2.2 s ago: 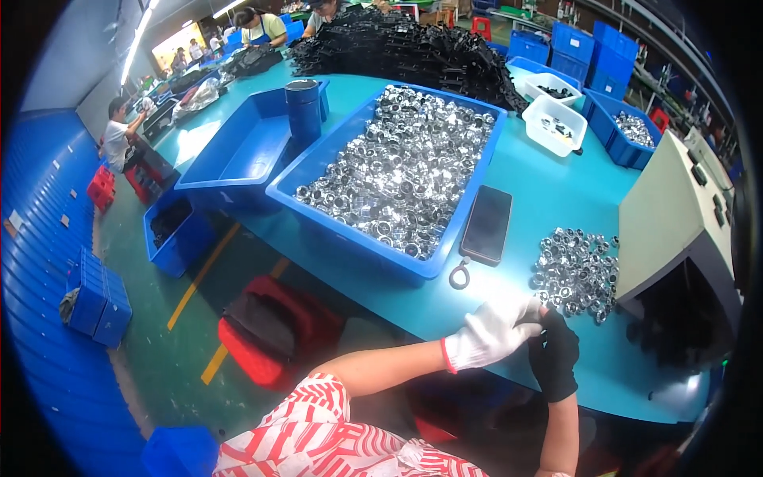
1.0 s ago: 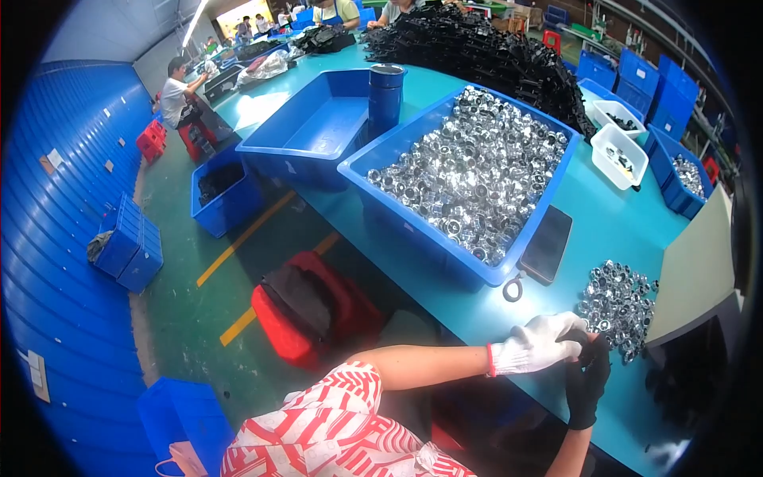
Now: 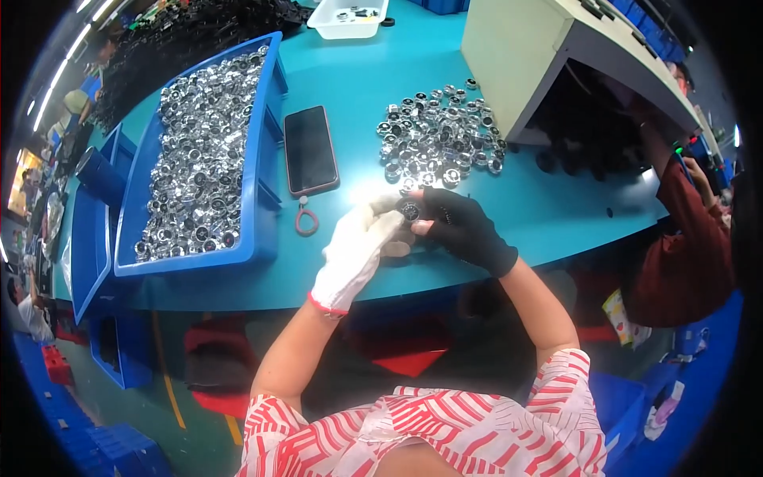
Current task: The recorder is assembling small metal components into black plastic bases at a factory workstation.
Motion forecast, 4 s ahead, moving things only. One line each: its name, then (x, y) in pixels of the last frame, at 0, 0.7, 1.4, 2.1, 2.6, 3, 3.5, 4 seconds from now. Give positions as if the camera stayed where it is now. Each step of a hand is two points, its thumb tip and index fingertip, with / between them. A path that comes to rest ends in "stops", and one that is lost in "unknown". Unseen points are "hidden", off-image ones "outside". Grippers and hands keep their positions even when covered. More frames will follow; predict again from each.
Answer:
left hand: (399, 212)/(404, 200) (404, 219)/(403, 199) (406, 220)/(402, 200) (388, 209)/(391, 195) (396, 213)/(395, 200) (381, 195)/(384, 187) (383, 200)/(385, 189) (393, 205)/(391, 193)
right hand: (419, 230)/(413, 198) (413, 233)/(417, 199) (419, 212)/(412, 206) (417, 238)/(415, 197) (417, 242)/(415, 204) (403, 341)/(404, 328) (523, 210)/(524, 200) (469, 195)/(445, 197)

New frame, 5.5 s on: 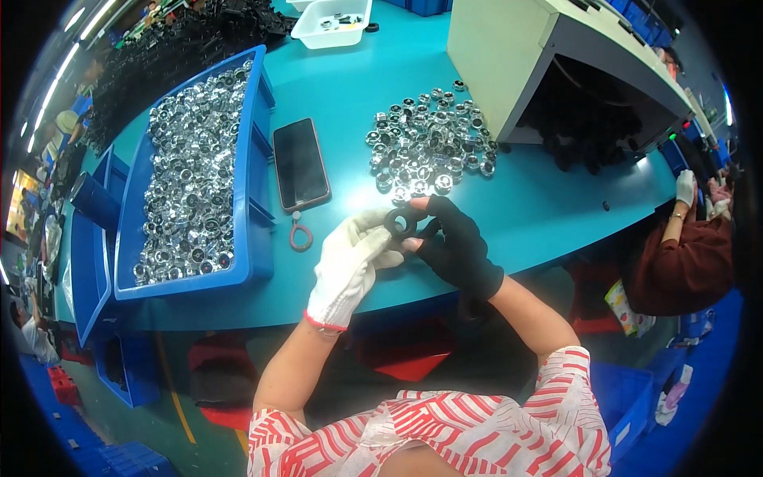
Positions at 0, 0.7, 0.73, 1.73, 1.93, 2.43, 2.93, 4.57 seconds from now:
black plastic ring base: (401, 223) (417, 230) (417, 229) (379, 224) (380, 225) (395, 231) (385, 240) (399, 235)
chrome metal insert: hidden hidden hidden hidden hidden (440, 215) (398, 239) (406, 232)
left hand: (385, 228)/(388, 212) (398, 247)/(408, 208) (400, 249)/(412, 213) (370, 226)/(373, 209) (369, 228)/(372, 210) (385, 232)/(395, 213) (383, 231)/(384, 213) (384, 226)/(395, 219)
right hand: (412, 243)/(414, 202) (420, 246)/(421, 206) (418, 247)/(418, 208) (484, 184)/(483, 166) (493, 184)/(493, 166) (446, 230)/(445, 204) (402, 253)/(404, 228) (408, 251)/(414, 226)

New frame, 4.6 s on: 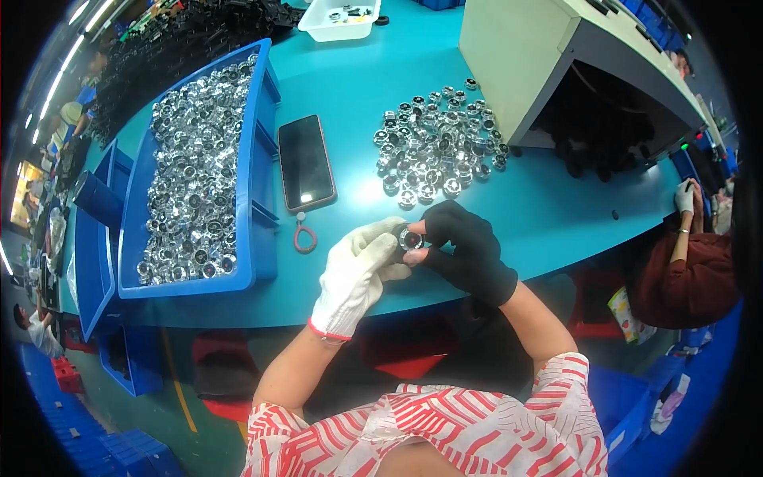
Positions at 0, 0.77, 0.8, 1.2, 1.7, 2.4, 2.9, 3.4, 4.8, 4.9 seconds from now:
left hand: (389, 232)/(401, 223) (386, 231)/(400, 220) (385, 231)/(399, 220) (386, 232)/(397, 221) (391, 229)/(398, 217) (409, 248)/(394, 221) (410, 254)/(409, 234) (408, 249)/(400, 221) (396, 241)/(394, 219) (400, 245)/(397, 220)
right hand: (413, 258)/(420, 233) (413, 247)/(408, 229) (413, 247)/(407, 230) (420, 244)/(416, 221) (417, 248)/(422, 226) (433, 241)/(424, 221) (433, 243)/(426, 235) (407, 256)/(408, 228) (410, 257)/(406, 216) (410, 260)/(407, 218)

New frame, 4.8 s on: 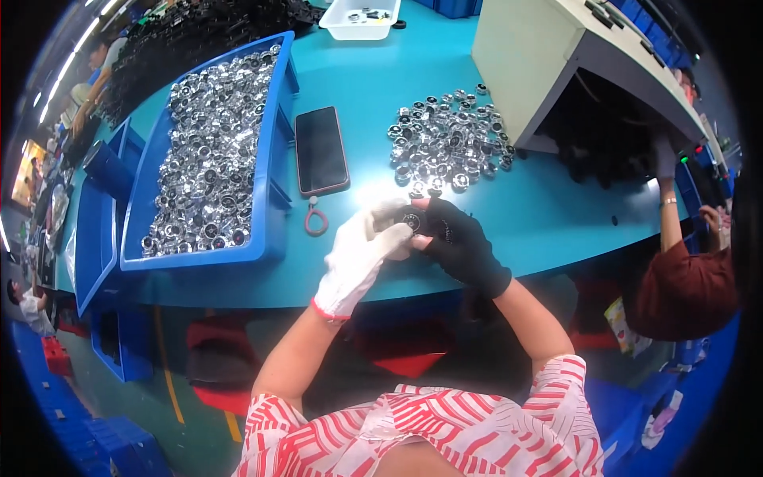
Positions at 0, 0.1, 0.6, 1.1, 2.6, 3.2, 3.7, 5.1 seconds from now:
black plastic ring base: (410, 222) (408, 226) (406, 230) (413, 235) (419, 228) (418, 233) (414, 238) hidden
chrome metal insert: (411, 222) (408, 228) (410, 233) (413, 238) (419, 228) (416, 236) hidden hidden
left hand: (404, 226)/(403, 207) (408, 230)/(406, 208) (417, 235)/(405, 209) (411, 239)/(410, 209) (405, 230)/(400, 205) (408, 232)/(402, 204) (408, 237)/(407, 214) unknown
right hand: (417, 244)/(415, 205) (417, 247)/(416, 207) (411, 250)/(418, 222) (417, 261)/(412, 217) (414, 253)/(424, 215) (416, 255)/(417, 216) (418, 247)/(415, 218) (542, 190)/(544, 183)

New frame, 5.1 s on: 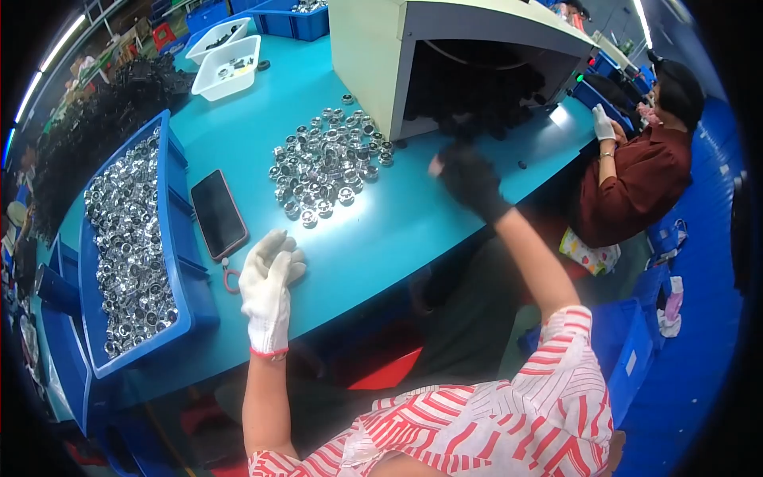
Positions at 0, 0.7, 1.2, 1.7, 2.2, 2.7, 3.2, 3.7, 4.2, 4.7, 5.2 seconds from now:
black plastic ring base: hidden (327, 237) (314, 247) (311, 255) (305, 262) (302, 255) (302, 255) (304, 252) stops
chrome metal insert: hidden hidden hidden hidden hidden hidden (354, 227) (350, 230) (338, 234) (314, 252) (320, 246)
right hand: (438, 170)/(439, 163) (344, 212)/(326, 232) (319, 251)/(316, 238) (321, 271)/(313, 235) (327, 274)/(309, 242) (369, 182)/(362, 168) (362, 215)/(355, 209) (355, 231)/(354, 220) (349, 245)/(339, 224) (323, 267)/(315, 242) (328, 260)/(318, 236)

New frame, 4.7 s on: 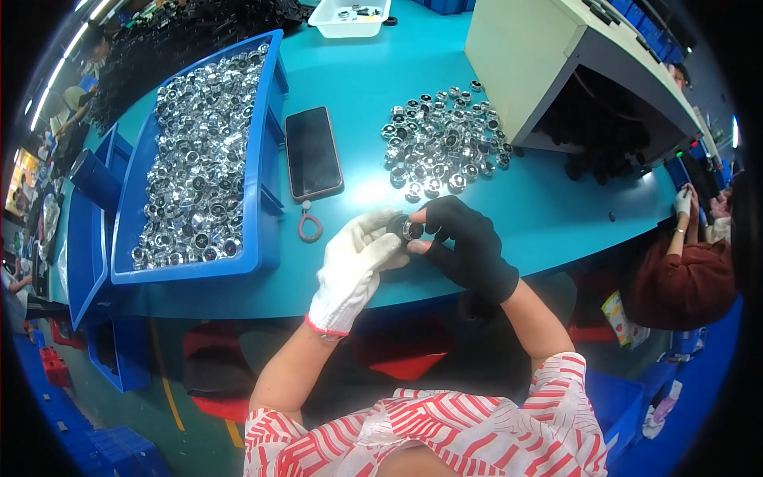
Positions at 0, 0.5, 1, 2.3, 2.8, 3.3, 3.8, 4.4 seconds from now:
chrome metal insert: (411, 229) (416, 224) (416, 223) (426, 216) (427, 216) (425, 219) stops
left hand: (394, 235)/(394, 211) (399, 240)/(389, 208) (412, 238)/(396, 197) (418, 238)/(413, 206) (410, 233)/(411, 207) (409, 237)/(407, 207) stops
right hand: (415, 247)/(418, 220) (419, 241)/(419, 213) (417, 235)/(413, 210) (433, 233)/(435, 205) (432, 232)/(434, 204) (432, 235)/(432, 207) stops

